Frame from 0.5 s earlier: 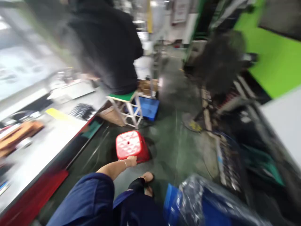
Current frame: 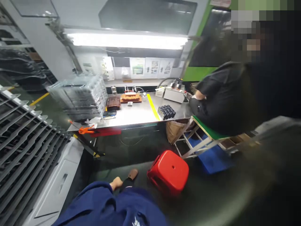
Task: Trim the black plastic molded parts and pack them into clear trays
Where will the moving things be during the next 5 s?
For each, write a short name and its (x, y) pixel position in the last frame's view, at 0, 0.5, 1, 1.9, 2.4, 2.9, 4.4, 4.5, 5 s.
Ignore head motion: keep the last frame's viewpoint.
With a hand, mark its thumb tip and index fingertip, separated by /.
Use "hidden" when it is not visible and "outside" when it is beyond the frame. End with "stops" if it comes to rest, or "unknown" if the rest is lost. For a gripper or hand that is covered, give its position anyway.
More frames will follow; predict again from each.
red plastic stool: (172, 170) (157, 150) hidden hidden hidden hidden hidden hidden hidden

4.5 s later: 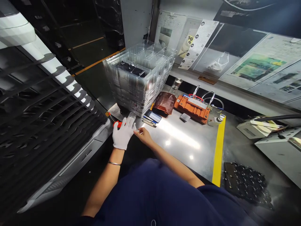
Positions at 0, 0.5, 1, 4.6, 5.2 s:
slim trimming knife: hidden hidden hidden (179, 149) (205, 165)
left hand: (118, 121)/(127, 117) (125, 129)/(129, 126) (127, 138)/(130, 134) (172, 146)/(170, 144) (200, 161)/(193, 156)
right hand: (133, 131)/(136, 132) (132, 146)/(134, 150) (151, 110)/(151, 112) (177, 151)/(178, 156) unknown

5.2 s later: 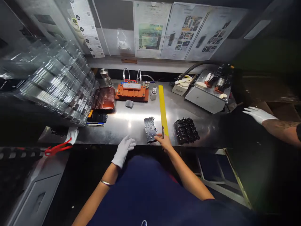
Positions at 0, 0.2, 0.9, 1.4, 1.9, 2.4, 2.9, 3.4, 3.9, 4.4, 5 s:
slim trimming knife: (136, 140) (143, 140) (128, 140) (130, 145) (131, 141) (131, 140) (131, 149) (130, 148) (130, 148) (129, 156) (130, 145)
black plastic molded part: hidden (127, 144) (112, 162) (110, 165) (110, 164) (109, 164) (107, 165) (106, 169) (105, 169) (105, 169) (108, 167)
left hand: (131, 139)/(130, 137) (125, 137)/(124, 136) (108, 159)/(109, 149) (106, 161)/(107, 149) (106, 162)/(107, 150) (105, 162)/(108, 151) (103, 162)/(107, 154) (101, 164)/(106, 156) (100, 165)/(104, 156) (99, 164)/(103, 156) (103, 163)/(108, 155)

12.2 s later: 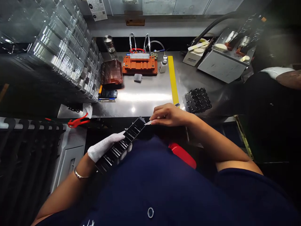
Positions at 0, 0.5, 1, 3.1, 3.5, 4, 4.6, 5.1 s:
slim trimming knife: (159, 117) (150, 112) (155, 121) (159, 133) (152, 126) (150, 124) (148, 131) (150, 117)
black plastic molded part: (121, 146) (125, 142) hidden (133, 143) (126, 140) (126, 138) (129, 137) (127, 118)
right hand: (152, 124)/(151, 123) (146, 111)/(144, 116) (142, 115)/(146, 124) (148, 137)/(161, 140) (138, 144)/(147, 134) (136, 139)/(146, 130) (142, 141)/(152, 135) (139, 120)/(148, 125)

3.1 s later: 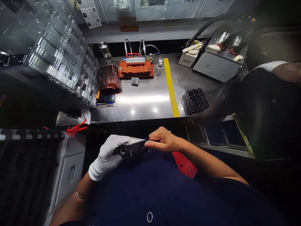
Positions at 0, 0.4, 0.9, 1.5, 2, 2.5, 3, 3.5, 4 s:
slim trimming knife: (157, 137) (149, 131) (147, 130) (146, 136) (148, 122) (145, 126) (146, 131) (143, 134) (145, 126)
black plastic molded part: (131, 149) (124, 146) (124, 144) (127, 144) (125, 124) (128, 137) (128, 137) (126, 137) (129, 141)
left hand: (127, 151)/(128, 141) (123, 145)/(128, 136) (122, 142)/(128, 134) (124, 143)/(131, 135) (113, 125)/(103, 118) (124, 133)/(129, 128) (125, 134)/(130, 129) (123, 135)/(129, 132) (126, 138)/(132, 137)
right hand: (145, 143)/(160, 145) (136, 151)/(145, 140) (133, 146)/(144, 136) (139, 148)/(150, 140) (136, 126)/(146, 130) (143, 127)/(139, 130) (142, 132)/(139, 132) (142, 136)/(139, 135) (140, 128)/(139, 130)

